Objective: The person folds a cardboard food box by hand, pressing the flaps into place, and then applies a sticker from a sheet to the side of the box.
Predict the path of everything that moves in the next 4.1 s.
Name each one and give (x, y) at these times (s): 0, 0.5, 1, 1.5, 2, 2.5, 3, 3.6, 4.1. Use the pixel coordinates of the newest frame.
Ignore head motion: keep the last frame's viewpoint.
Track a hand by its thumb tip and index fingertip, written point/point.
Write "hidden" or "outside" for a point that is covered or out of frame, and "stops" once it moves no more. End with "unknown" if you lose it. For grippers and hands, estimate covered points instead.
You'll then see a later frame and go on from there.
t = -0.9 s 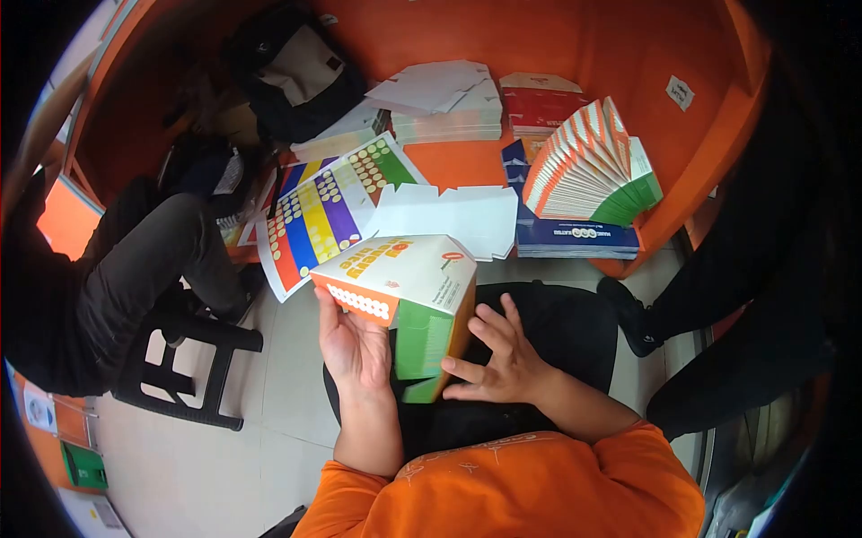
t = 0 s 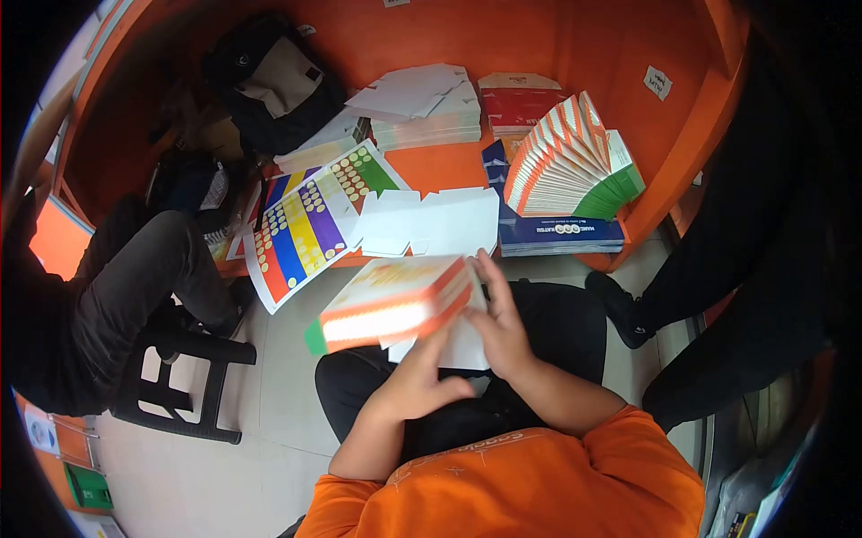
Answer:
white, orange and green cardboard food box: (401, 309) (462, 287) (416, 358) (394, 321) (415, 316) (423, 324) (422, 328) (475, 335) (543, 342)
left hand: (477, 391)/(464, 306) (472, 346)/(471, 333) (415, 337)/(423, 320) (434, 322)/(439, 320) (463, 340)/(458, 334) (470, 353)/(465, 350) (459, 346)/(454, 346) (417, 376)/(373, 348) (492, 417)/(446, 325)
right hand: (464, 312)/(479, 257) (482, 289)/(475, 280) (457, 325)/(452, 310) (452, 322)/(452, 313) (465, 328)/(468, 330) (463, 339)/(470, 335) (458, 332)/(461, 334) (467, 298)/(465, 287) (453, 260)/(445, 243)

